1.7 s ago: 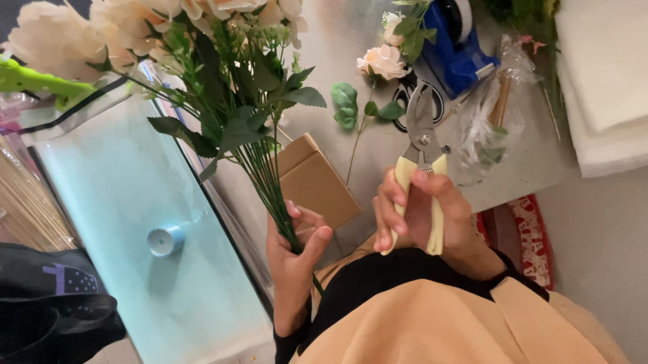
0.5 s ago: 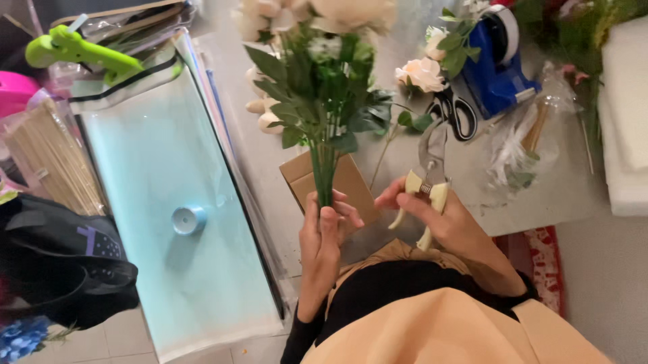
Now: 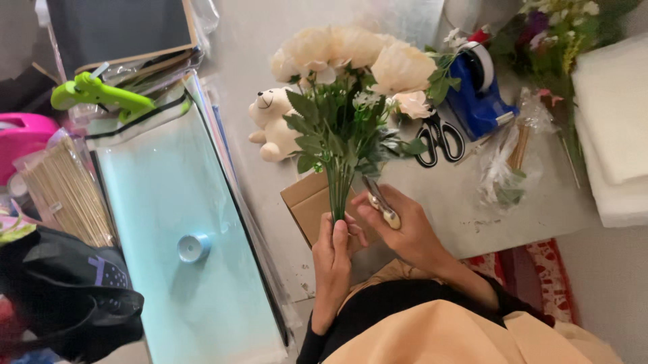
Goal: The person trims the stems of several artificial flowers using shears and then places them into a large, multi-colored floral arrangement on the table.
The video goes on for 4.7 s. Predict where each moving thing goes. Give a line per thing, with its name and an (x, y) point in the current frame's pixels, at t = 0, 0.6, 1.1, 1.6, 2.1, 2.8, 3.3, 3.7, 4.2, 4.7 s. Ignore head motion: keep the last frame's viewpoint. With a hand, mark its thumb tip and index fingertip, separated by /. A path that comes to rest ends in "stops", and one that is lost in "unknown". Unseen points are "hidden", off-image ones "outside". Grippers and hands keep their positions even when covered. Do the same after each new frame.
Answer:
cream-handled pruning shears: (381, 204) (369, 184) (409, 177) (433, 162) (427, 153) (412, 193) (381, 200) (368, 200) (366, 207) (366, 213)
cream flower bouquet: (339, 116) (326, 117) (323, 116) (344, 107) (321, 102) (322, 85) (319, 87) (314, 89) (323, 102) (335, 114)
single cream flower stem: hidden (408, 119) (449, 138) (457, 125) (426, 101) (406, 105) (431, 86) (404, 84) (441, 111) (424, 107)
left hand: (340, 227)/(356, 232) (345, 224)/(355, 230) (357, 222)/(360, 237) (360, 229)/(366, 234) (348, 219)/(356, 209) (340, 213)/(343, 187) (330, 212)/(339, 182) (322, 212)/(332, 189) (327, 213)/(338, 194) (334, 216)/(350, 208)
right hand: (364, 213)/(358, 209) (354, 200)/(358, 200) (383, 183)/(382, 177) (416, 156)/(406, 173) (412, 162)/(397, 163) (413, 205)/(396, 182) (372, 215)/(375, 197) (363, 223)/(361, 192) (360, 225)/(355, 199) (377, 229)/(369, 211)

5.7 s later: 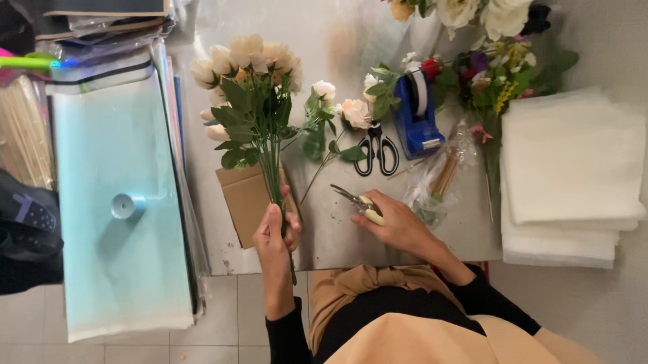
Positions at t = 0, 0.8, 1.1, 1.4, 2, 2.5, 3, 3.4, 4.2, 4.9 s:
cream-handled pruning shears: (362, 204) (353, 199) (343, 192) stops
cream flower bouquet: (253, 111) (249, 101) (200, 72) (216, 56) (496, 114) outside outside outside outside outside
left hand: (274, 211)/(288, 194) (267, 215)/(279, 192) (231, 201)/(251, 180) (237, 194)/(259, 186) (355, 255)/(373, 217) (324, 210)/(337, 199) (389, 160)/(404, 149) (516, 88)/(538, 63) outside outside
right hand: (352, 226)/(362, 209) (356, 223)/(362, 189) (336, 217)/(347, 186) (331, 216)/(344, 187) (405, 203)/(399, 191) outside/(647, 117) outside outside outside outside

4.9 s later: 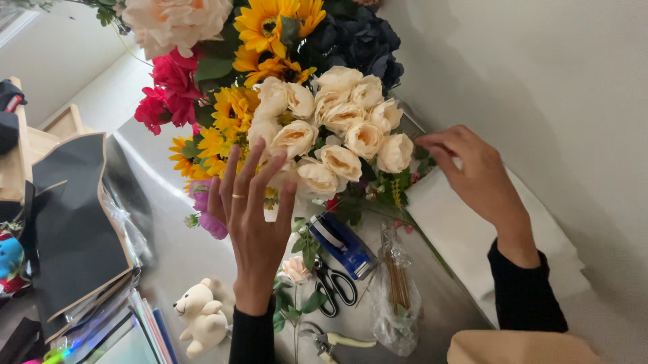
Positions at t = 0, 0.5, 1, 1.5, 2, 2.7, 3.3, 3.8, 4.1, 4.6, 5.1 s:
peach rose bunch: hidden hidden hidden hidden hidden (46, 352) (46, 352) (43, 355) outside outside outside
large multicolored floral arrangement: (258, 86) (258, 86) (258, 86) (258, 86) (258, 86) (274, 115) (280, 125) stops
left hand: (291, 186)/(285, 167) (445, 289)/(422, 264) (436, 300)/(428, 294) (327, 309)/(335, 301) (218, 270)/(174, 247) (209, 304)/(203, 285) (113, 271)/(109, 247) (212, 269)/(192, 242) (240, 277)/(217, 250) (199, 310)/(183, 291) (245, 275)/(239, 268)
right hand: (433, 153)/(419, 149) (451, 244)/(452, 241) (422, 253)/(424, 254) (379, 253)/(384, 250) (246, 258)/(232, 228) (348, 154)/(342, 150) (359, 197)/(373, 188) (317, 188)/(325, 180) (306, 173)/(309, 167) (315, 180)/(307, 181) (358, 185)/(345, 180)

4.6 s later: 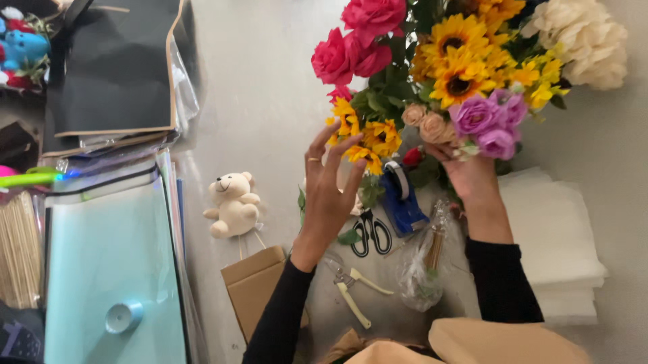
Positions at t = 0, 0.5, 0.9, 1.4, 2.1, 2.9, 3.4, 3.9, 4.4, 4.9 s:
peach rose bunch: (432, 126) (466, 177) hidden (383, 327) (269, 292) (229, 313) (237, 314) (261, 299) (249, 314) (305, 283)
left hand: (365, 168)/(362, 143) (394, 163)/(403, 152) (402, 167)/(407, 140) (346, 263)/(355, 263) (285, 305)/(300, 306) (267, 307)/(283, 296) (269, 306)/(278, 294) (277, 306)/(289, 297) (282, 309)/(291, 302) (301, 306)/(302, 296)
right hand: (472, 119)/(454, 119) (508, 140)/(494, 133) (492, 219)/(489, 173) (439, 232)/(392, 234) (294, 305)/(298, 290) (307, 293)/(304, 287) (315, 284)/(312, 279) (318, 278)/(315, 275) (314, 287)/(309, 283) (302, 309)/(309, 293)

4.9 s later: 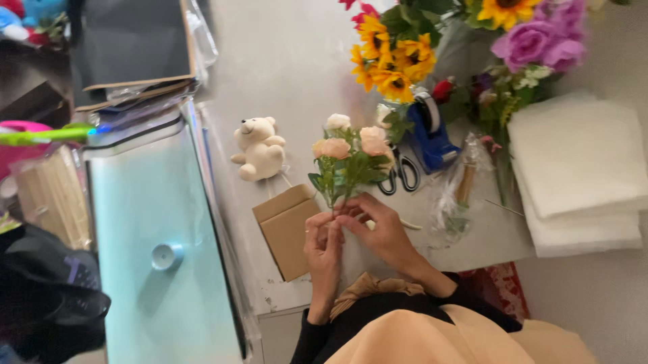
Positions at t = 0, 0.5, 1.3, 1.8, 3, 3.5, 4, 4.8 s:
cream-handled pruning shears: (390, 220) (390, 220) (390, 220) (390, 220) (390, 220) (372, 216) (378, 210) (359, 221)
peach rose bunch: (346, 167) (343, 174) (335, 179) (333, 174) (322, 155) (260, 157) (256, 155) (277, 140)
small peach rose sprig: hidden hidden hidden hidden hidden (304, 148) (298, 143) (330, 130)
left hand: (335, 226)/(335, 217) (329, 228)/(344, 249) (319, 229)/(344, 231) (338, 236)/(347, 228) (314, 235)/(323, 231) (282, 238)/(289, 230) (278, 237)/(285, 232) (295, 229)/(305, 222)
right hand: (337, 224)/(342, 212) (348, 227)/(338, 226) (339, 229)/(337, 224) (336, 226)/(335, 217) (337, 217)/(339, 206) (366, 249)/(383, 238) (382, 232)/(387, 240) (348, 243)/(355, 239)

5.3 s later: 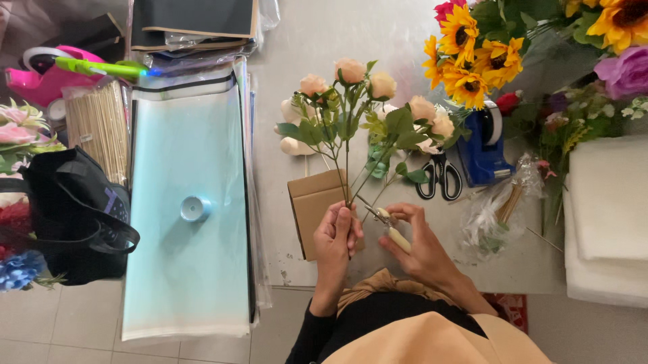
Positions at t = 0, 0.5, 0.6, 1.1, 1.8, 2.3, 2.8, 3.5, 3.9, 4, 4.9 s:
cream-handled pruning shears: (388, 222) (387, 223) (387, 222) (378, 224) (370, 225) (371, 226) (395, 208) (385, 228) (379, 221) (381, 218) (374, 217)
peach rose bunch: (352, 121) (380, 140) (383, 140) (374, 140) (360, 143) (354, 145) (306, 127) (354, 127) (362, 132) (367, 131) (388, 137)
small peach rose sprig: (413, 126) (405, 163) (396, 151) (423, 160) (406, 152) (394, 153) (395, 157) (395, 157) (395, 157) (395, 157) hidden
left hand: (344, 214)/(356, 212) (358, 221)/(368, 223) (357, 224)/(365, 225) (349, 224)/(357, 228) (345, 226)/(352, 233) (347, 225)/(353, 236) (311, 217)/(329, 215) (332, 227)/(349, 234) (333, 227)/(352, 241) (337, 228)/(353, 244) (348, 216)/(360, 230)
right hand: (382, 246)/(395, 216) (380, 243)/(386, 205) (383, 239)/(388, 204) (382, 238)/(380, 216) (370, 245)/(374, 226) (376, 241)/(379, 237) (384, 223)/(385, 228) (378, 244)/(372, 229) (370, 239)/(369, 210) (368, 236)/(371, 204) (373, 233)/(376, 200)

